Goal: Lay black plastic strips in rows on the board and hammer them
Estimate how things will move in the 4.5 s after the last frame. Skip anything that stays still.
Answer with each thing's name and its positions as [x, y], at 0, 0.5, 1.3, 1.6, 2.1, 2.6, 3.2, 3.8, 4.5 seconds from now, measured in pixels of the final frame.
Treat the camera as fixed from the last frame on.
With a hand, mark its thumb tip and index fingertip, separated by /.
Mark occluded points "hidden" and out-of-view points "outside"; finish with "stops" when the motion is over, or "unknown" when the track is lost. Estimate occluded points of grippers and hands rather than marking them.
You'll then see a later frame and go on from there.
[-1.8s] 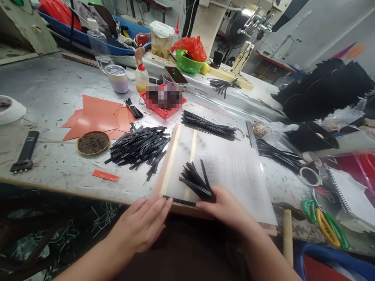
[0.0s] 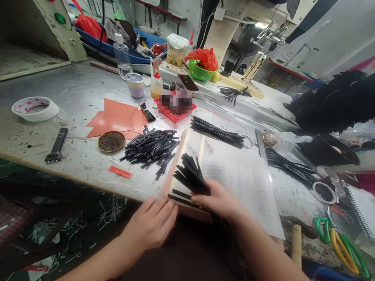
bundle of black plastic strips: [195, 178] [187, 178] [188, 177] [189, 178] [188, 177] [207, 182] [226, 176] [195, 179] [200, 182]
left hand: [173, 215]/[178, 208] [171, 215]/[176, 205] [171, 215]/[177, 207] [170, 214]/[177, 206] [170, 215]/[178, 206] [174, 214]/[179, 205] [183, 212]/[193, 198] [174, 213]/[182, 203] [176, 211]/[182, 203]
right hand: [190, 200]/[192, 193] [187, 200]/[187, 196] [187, 197]/[187, 193] [187, 196]/[188, 193] [188, 195]/[187, 194] [205, 201]/[203, 195] [220, 188]/[222, 190] [194, 195]/[195, 194] [206, 194]/[207, 195]

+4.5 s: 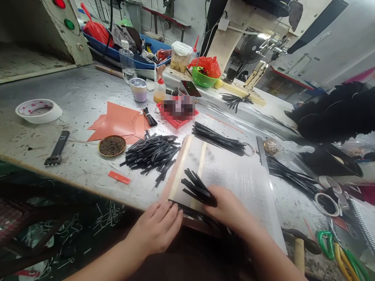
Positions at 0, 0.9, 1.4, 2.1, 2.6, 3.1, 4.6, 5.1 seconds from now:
bundle of black plastic strips: [201, 191] [194, 186] [201, 188] [205, 192] [215, 181] [192, 186] [207, 190] [212, 189]
left hand: [176, 221]/[182, 213] [177, 221]/[183, 213] [176, 220]/[183, 212] [188, 224]/[194, 216] [191, 225]/[196, 218] [176, 220]/[182, 213] [175, 218]/[182, 211] [191, 219]/[196, 211]
right hand: [207, 204]/[208, 205] [193, 204]/[194, 207] [199, 205]/[201, 206] [204, 208]/[208, 212] [218, 194]/[216, 195] [192, 198]/[193, 201] [206, 203]/[205, 204] [213, 199]/[209, 199]

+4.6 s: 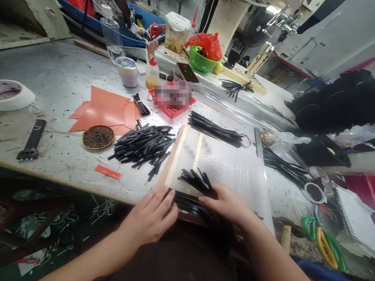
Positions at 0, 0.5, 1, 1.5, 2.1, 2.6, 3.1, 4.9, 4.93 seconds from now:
bundle of black plastic strips: [202, 184] [207, 183] [189, 182] [185, 182] [184, 180] [184, 181] [203, 184] [280, 175] [272, 174]
left hand: [168, 214]/[175, 207] [184, 214]/[190, 206] [183, 214]/[187, 209] [172, 211]/[176, 205] [170, 213]/[175, 205] [170, 213]/[175, 206] [181, 197]/[182, 181] [178, 215]/[182, 216] [174, 215]/[178, 216]
right hand: [200, 197]/[199, 198] [207, 194]/[203, 194] [190, 192]/[191, 194] [183, 190]/[186, 194] [179, 194]/[175, 187] [180, 193]/[175, 186] [196, 197]/[193, 196] [262, 174]/[257, 180] [253, 176]/[251, 182]

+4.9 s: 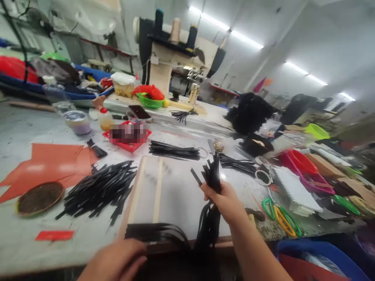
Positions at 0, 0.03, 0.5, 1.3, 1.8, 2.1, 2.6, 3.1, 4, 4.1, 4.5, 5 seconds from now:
bundle of black plastic strips: [213, 181] [209, 182] [152, 217] [169, 212] [169, 209] [160, 198] [153, 207] [155, 206] [159, 204] [167, 203] [174, 202] [178, 200]
left hand: [142, 255]/[148, 255] [137, 256]/[144, 255] [137, 266]/[141, 243] [141, 264]/[143, 241] [158, 253]/[161, 239] [157, 250]/[165, 236] [138, 252]/[145, 239] [136, 254]/[145, 239] [140, 254]/[146, 239] [140, 255]/[146, 238] [138, 250]/[146, 238] [157, 246]/[162, 233]
right hand: [201, 185]/[203, 191] [196, 188]/[199, 194] [152, 226]/[155, 232] [169, 223]/[170, 225] [170, 216]/[172, 219] [160, 209]/[160, 211] [152, 219]/[154, 221] [152, 217]/[153, 219] [156, 218]/[157, 217] [162, 216]/[164, 215] [171, 217]/[172, 214] [177, 210]/[177, 210]

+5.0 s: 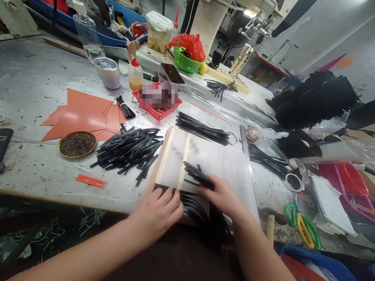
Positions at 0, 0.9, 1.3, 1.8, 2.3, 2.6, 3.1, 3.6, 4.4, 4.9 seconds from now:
bundle of black plastic strips: [202, 178] [170, 177] [193, 177] [194, 178] [180, 170] [176, 170] [172, 177] [176, 179] [172, 170] [172, 171]
left hand: [175, 213]/[181, 204] [162, 211]/[165, 199] [163, 216]/[167, 199] [175, 224]/[182, 200] [174, 224]/[180, 200] [171, 215]/[173, 198] [165, 210]/[166, 195] [164, 211]/[166, 196] [161, 209]/[166, 196] [164, 212]/[166, 197]
right hand: [198, 187]/[199, 187] [168, 185]/[168, 188] [189, 187]/[187, 187] [195, 185]/[192, 186] [183, 177]/[184, 178] [174, 181]/[175, 180] [173, 189]/[173, 184] [181, 187]/[177, 182] [170, 182]/[170, 182] [170, 182]/[170, 183]

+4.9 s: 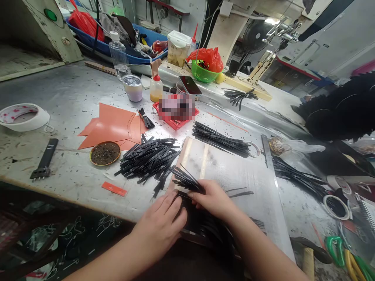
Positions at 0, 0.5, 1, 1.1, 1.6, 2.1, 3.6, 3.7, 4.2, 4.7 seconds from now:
bundle of black plastic strips: [190, 183] [206, 190] [226, 187] [240, 183] [195, 176] [193, 178] [213, 190] [214, 191] [230, 168] [197, 170]
left hand: [182, 227]/[184, 210] [182, 226]/[185, 209] [197, 239]/[200, 212] [197, 241]/[200, 213] [193, 238]/[197, 211] [184, 226]/[184, 205] [196, 237]/[198, 206] [199, 239]/[201, 208] [200, 241]/[200, 208] [189, 228]/[188, 203]
right hand: [189, 195]/[189, 196] [207, 199]/[203, 198] [228, 196]/[231, 199] [241, 188]/[244, 189] [194, 187]/[194, 186] [191, 190]/[191, 191] [214, 199]/[218, 205] [215, 200]/[218, 205] [230, 175]/[236, 181] [191, 186]/[194, 184]

